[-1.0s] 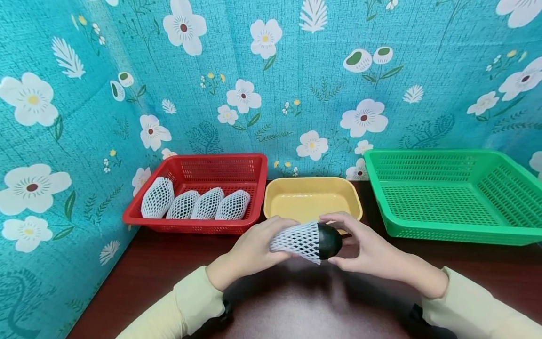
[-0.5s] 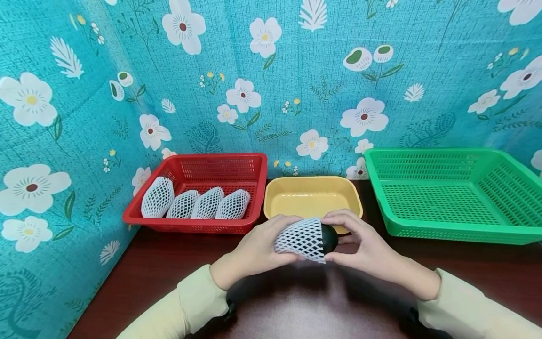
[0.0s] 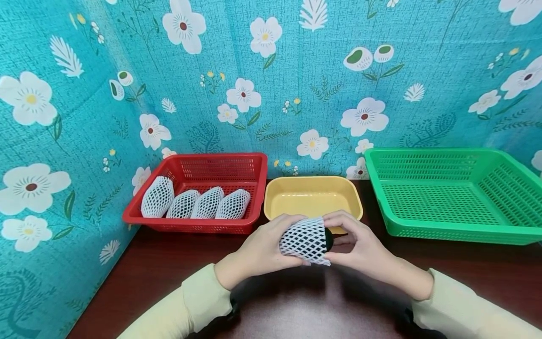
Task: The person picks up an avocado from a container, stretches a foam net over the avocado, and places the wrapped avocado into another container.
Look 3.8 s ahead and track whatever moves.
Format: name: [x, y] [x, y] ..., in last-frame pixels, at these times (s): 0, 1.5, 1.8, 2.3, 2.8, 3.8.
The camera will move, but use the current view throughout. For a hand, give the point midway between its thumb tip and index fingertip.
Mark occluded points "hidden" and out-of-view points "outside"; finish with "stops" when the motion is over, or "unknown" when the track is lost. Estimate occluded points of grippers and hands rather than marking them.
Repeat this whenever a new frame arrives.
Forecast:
left hand: [313, 242] [305, 238] [307, 239] [302, 237] [306, 240] unknown

